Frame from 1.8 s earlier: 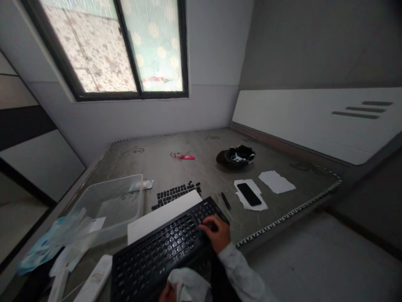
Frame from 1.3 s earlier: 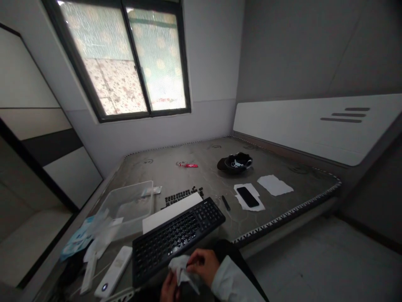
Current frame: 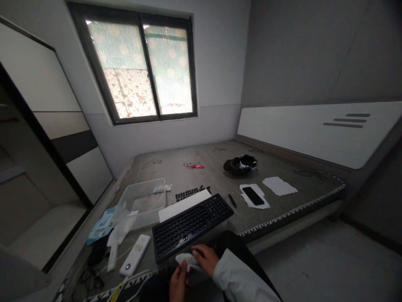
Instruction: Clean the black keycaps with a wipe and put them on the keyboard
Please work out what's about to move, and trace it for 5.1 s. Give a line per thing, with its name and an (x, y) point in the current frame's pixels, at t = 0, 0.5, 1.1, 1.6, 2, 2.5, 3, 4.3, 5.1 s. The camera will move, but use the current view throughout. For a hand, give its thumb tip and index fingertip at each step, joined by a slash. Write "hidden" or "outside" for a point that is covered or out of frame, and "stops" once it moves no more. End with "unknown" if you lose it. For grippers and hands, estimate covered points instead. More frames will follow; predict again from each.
white cleaning wipe: (187, 261) (194, 263) (198, 270) (196, 274) (196, 269) (196, 270) (194, 270) (192, 263) (189, 259)
left hand: (187, 262)/(191, 268) (187, 261)/(194, 272) (193, 263)/(193, 264) (193, 267)/(193, 263) (194, 266)/(194, 264) (196, 268)/(194, 264) (191, 266)/(193, 264) (189, 264)/(192, 261) (188, 264)/(190, 260)
right hand: (195, 253)/(191, 249) (196, 251)/(192, 258) (193, 256)/(199, 264) (193, 264)/(192, 267) (194, 261)/(194, 265) (192, 263)/(200, 264) (193, 262)/(193, 262) (195, 255)/(194, 250) (201, 254)/(195, 255)

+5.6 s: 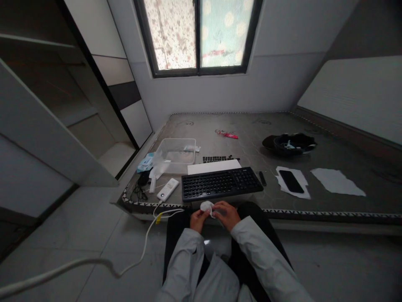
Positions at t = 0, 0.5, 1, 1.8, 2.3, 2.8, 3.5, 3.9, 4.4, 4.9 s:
black keycap: hidden (213, 207) (227, 199) (227, 171) (227, 172) (227, 171) (227, 172) (227, 172) (227, 172) hidden
left hand: (209, 211)/(209, 211) (203, 208)/(203, 213) (203, 207)/(203, 212) (201, 206)/(203, 209) stops
right hand: (213, 213)/(211, 209) (215, 209)/(214, 206) (229, 197)/(231, 196) (227, 171)/(228, 170) (225, 173)/(227, 172) (226, 172)/(227, 171) (227, 174)/(225, 174) (228, 173)/(226, 172) (227, 173)/(226, 172) (227, 177)/(224, 173)

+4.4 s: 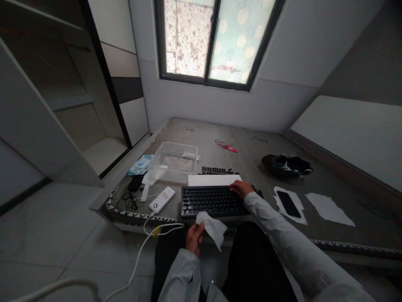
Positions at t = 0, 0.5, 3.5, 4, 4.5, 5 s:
white cleaning wipe: (213, 228) (214, 228) hidden (216, 231) (210, 239) (208, 242)
black keycap: hidden hidden (239, 167) (228, 226) hidden hidden
right hand: (231, 189)/(229, 188) (232, 193)/(228, 189) (242, 168)/(240, 170) (232, 226)/(227, 227) (215, 243)/(211, 240) (213, 246)/(211, 252)

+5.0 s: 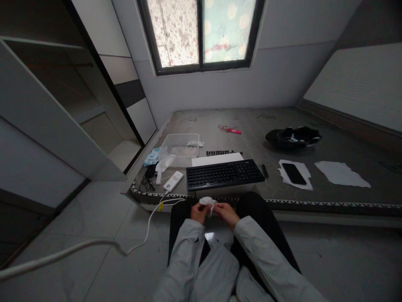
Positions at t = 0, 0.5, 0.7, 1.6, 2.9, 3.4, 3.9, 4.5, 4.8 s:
right hand: (211, 205)/(211, 211) (211, 205)/(211, 211) (210, 204)/(209, 207) (215, 196)/(212, 200) (211, 201)/(206, 200) (212, 200)/(211, 200) (213, 199)/(211, 199) (215, 198)/(211, 194) (213, 200)/(210, 197)

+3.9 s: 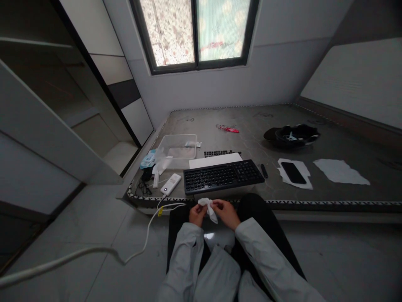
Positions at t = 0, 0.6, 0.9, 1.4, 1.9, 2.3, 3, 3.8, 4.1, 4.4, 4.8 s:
black keycap: hidden hidden hidden (209, 204) (211, 204) (219, 195) (223, 191) (224, 165) stops
left hand: (207, 206)/(207, 203) (207, 205)/(208, 204) (207, 205)/(207, 203) (206, 205)/(207, 205) (206, 205)/(207, 204) (205, 204)/(206, 205) (204, 202)/(206, 203) stops
right hand: (211, 204)/(210, 203) (213, 203)/(210, 198) (212, 205)/(209, 202) (212, 207)/(209, 203) (212, 206)/(212, 203) (218, 196)/(222, 195) (225, 190)/(225, 187) (225, 167)/(223, 166) stops

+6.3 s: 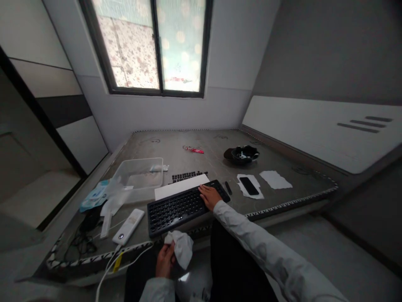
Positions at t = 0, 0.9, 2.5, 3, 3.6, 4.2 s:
white cleaning wipe: (185, 244) (190, 240) (196, 233) (184, 237) (181, 246) (182, 249)
black keycap: hidden (206, 171) (200, 168) (200, 204) (186, 247) hidden
right hand: (202, 195)/(198, 188) (212, 172)/(212, 174) (200, 168)/(201, 169) (200, 207)/(201, 206) (187, 251)/(187, 251) (189, 252)/(185, 249)

